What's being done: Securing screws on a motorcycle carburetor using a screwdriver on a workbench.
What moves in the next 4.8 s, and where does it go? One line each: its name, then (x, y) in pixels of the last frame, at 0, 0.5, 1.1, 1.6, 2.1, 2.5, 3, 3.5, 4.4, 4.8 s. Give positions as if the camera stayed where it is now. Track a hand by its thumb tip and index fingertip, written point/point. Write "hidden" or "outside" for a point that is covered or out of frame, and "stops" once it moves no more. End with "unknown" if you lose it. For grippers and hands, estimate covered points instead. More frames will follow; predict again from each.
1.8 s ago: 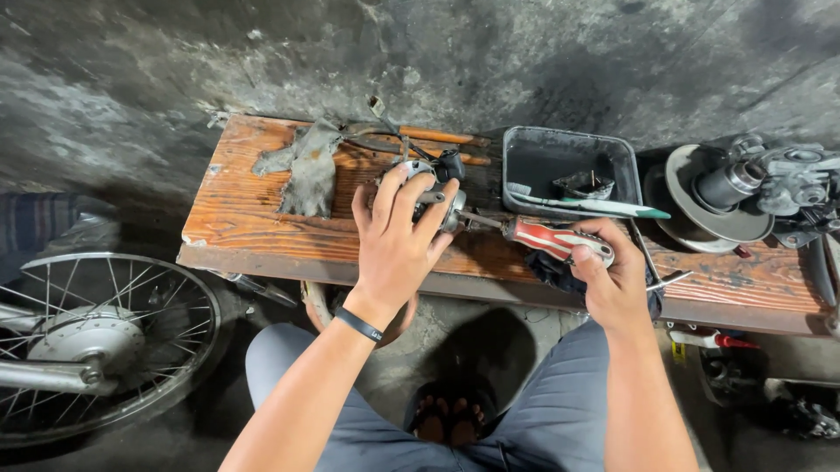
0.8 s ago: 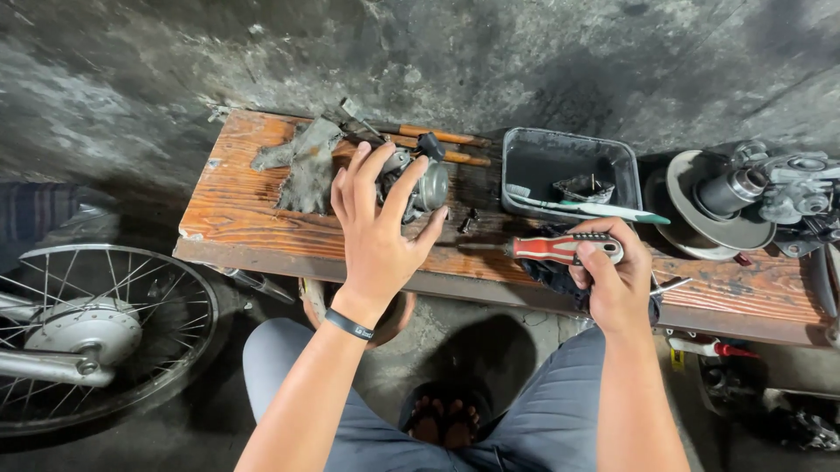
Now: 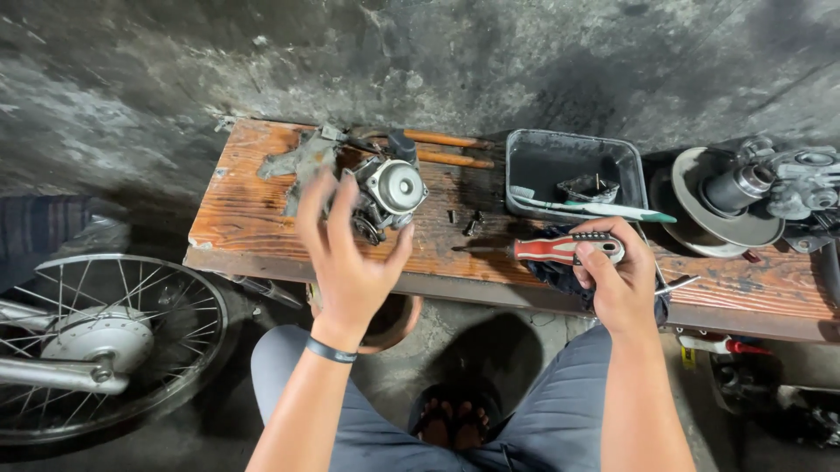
red and white screwdriver: (550, 249) (554, 250) (553, 253) (579, 243) (567, 246) (566, 247) (568, 247) (559, 248) (563, 238) (526, 236)
small screw: (451, 216) (451, 216) (469, 232) (470, 237) (469, 244) (468, 243) (460, 237) (435, 233) hidden hidden
left hand: (412, 225)/(368, 188) (460, 239)/(445, 217) (469, 235)/(473, 230) (454, 241)/(464, 240) (464, 248)/(467, 245) (462, 249)/(464, 246) (452, 244)/(450, 240) (377, 243)/(346, 164) (418, 221)/(368, 167) (413, 212)/(377, 174)
right hand: (581, 243)/(573, 237) (584, 242)/(575, 235) (582, 245)/(573, 238) (630, 238)/(605, 227) (614, 241)/(597, 229) (608, 243)/(596, 230) (609, 245)/(595, 231) (607, 250)/(596, 232) (611, 248)/(605, 233) (567, 251)/(568, 226)

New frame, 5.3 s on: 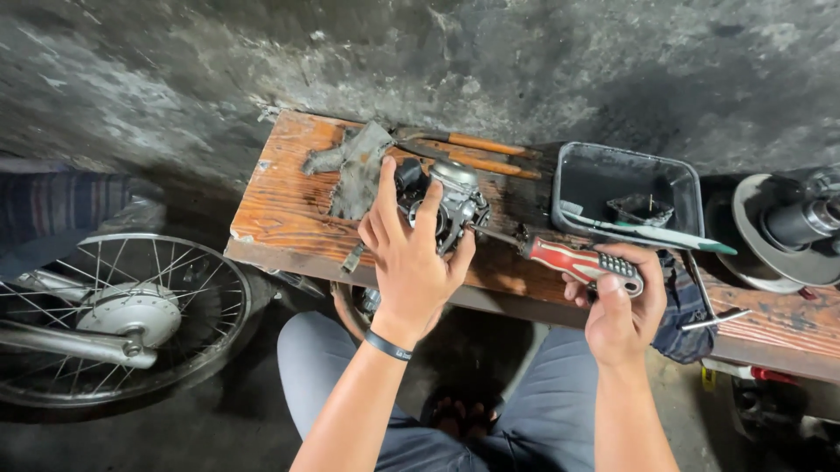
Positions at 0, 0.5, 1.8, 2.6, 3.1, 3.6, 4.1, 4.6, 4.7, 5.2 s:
left hand: (468, 230)/(440, 183) (469, 229)/(439, 184) (474, 216)/(439, 196) stops
right hand: (611, 280)/(608, 255) (595, 284)/(607, 258) (592, 289)/(597, 254) (597, 278)/(609, 221) (589, 278)/(615, 221) (591, 273)/(621, 232) (570, 279)/(619, 233) (599, 269)/(639, 226) (576, 276)/(641, 228) (594, 274)/(622, 234)

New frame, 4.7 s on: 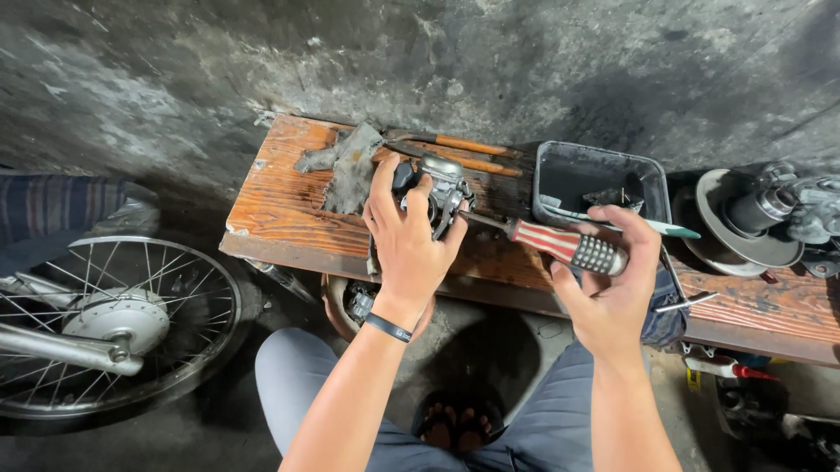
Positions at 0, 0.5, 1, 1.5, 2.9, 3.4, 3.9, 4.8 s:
red and white screwdriver: (550, 241) (548, 242) (547, 240) (553, 233) (550, 232) (546, 234) (552, 237) (580, 222)
left hand: (462, 203)/(428, 185) (463, 202)/(429, 185) (462, 203)/(427, 185) (465, 206)/(432, 185) (473, 218)/(444, 176) (459, 210)/(478, 178) (464, 212)/(468, 201) (467, 203)/(467, 210)
right hand: (561, 258)/(618, 210) (577, 253)/(601, 215) (560, 251)/(603, 210) (607, 247)/(608, 208) (594, 240)/(607, 210) (564, 252)/(609, 211) (575, 246)/(599, 212) (609, 243)/(627, 221)

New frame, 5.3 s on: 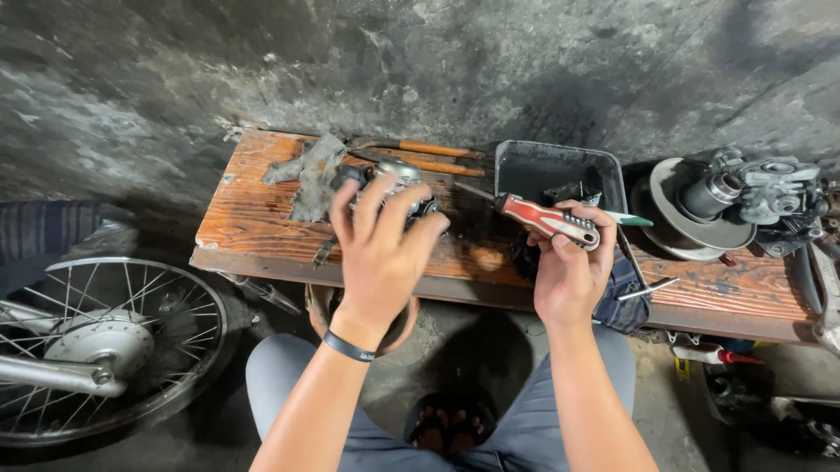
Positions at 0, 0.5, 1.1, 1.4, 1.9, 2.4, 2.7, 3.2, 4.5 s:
red and white screwdriver: (533, 215) (541, 213) (537, 223) (533, 237) (531, 239) (528, 240) (525, 242) (521, 234) (509, 232)
small screw: hidden hidden hidden (440, 229) (435, 233) (432, 236) (430, 239) (426, 226) (424, 217)
left hand: (448, 212)/(438, 224) (472, 211)/(476, 212) (450, 225)/(444, 234) (441, 229)/(430, 226) (433, 229)/(425, 233) (428, 232)/(420, 235) (428, 228)/(416, 237) (422, 221)/(413, 226) (425, 220)/(416, 195)
right hand: (559, 235)/(580, 215) (560, 231)/(586, 212) (563, 237)/(583, 214) (568, 246)/(582, 222) (563, 249)/(576, 222) (557, 252)/(572, 226) (553, 255)/(571, 229) (551, 244)/(563, 220) (535, 245)/(552, 222)

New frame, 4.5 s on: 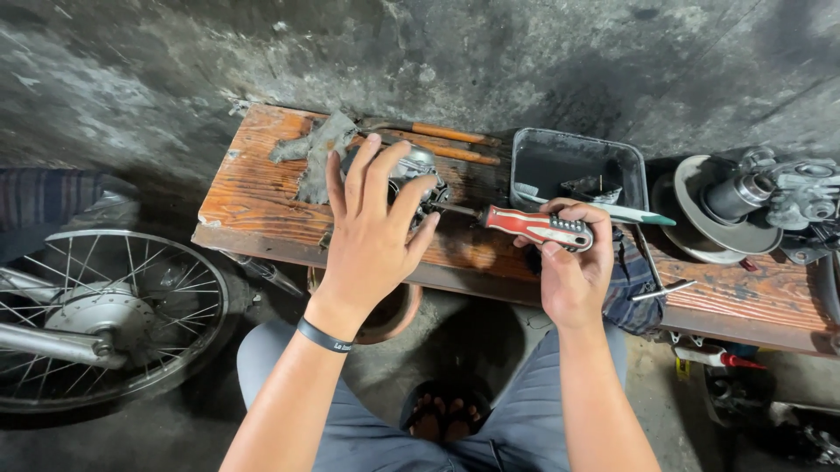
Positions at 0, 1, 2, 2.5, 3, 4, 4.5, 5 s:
red and white screwdriver: (522, 224) (516, 226) (505, 236) stops
left hand: (435, 207)/(427, 181) (427, 197)/(411, 148) (417, 198)/(406, 152) stops
right hand: (551, 239)/(568, 215) (542, 243)/(559, 216) (545, 265)/(567, 230) (543, 264)/(560, 221) (527, 257)/(547, 227) (549, 248)/(539, 242) (551, 253)/(552, 232) (543, 250)/(548, 240)

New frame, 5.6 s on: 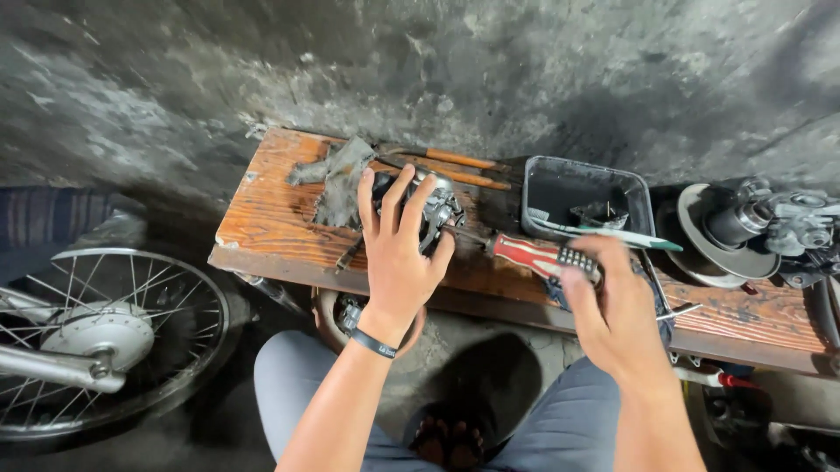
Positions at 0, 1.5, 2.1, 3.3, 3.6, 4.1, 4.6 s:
right hand: (573, 269)/(569, 257) (532, 287)/(543, 248) (522, 277)/(525, 244) (526, 270)/(518, 249) (525, 253)/(511, 232) (531, 252)/(506, 234) (525, 272)/(519, 240)

